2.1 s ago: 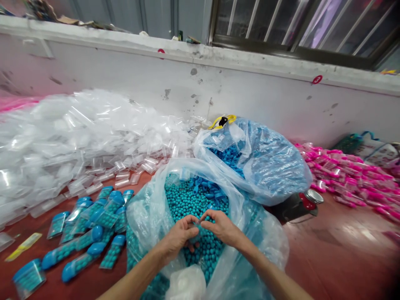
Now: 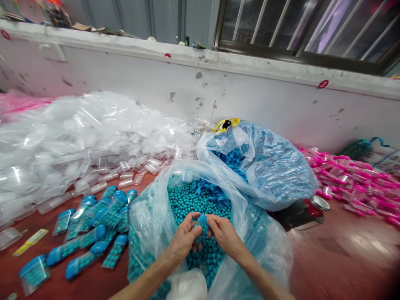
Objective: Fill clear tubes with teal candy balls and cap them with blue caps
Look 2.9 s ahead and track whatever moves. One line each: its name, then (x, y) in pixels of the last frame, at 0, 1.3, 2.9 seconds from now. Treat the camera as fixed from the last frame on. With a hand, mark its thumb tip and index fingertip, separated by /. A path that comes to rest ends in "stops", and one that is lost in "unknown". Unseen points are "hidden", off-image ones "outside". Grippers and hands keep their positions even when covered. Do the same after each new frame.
left hand: (204, 225)/(202, 217) (205, 222)/(204, 211) (114, 204)/(117, 207)
right hand: (207, 216)/(204, 232) (194, 248)/(200, 210) (116, 248)/(109, 227)

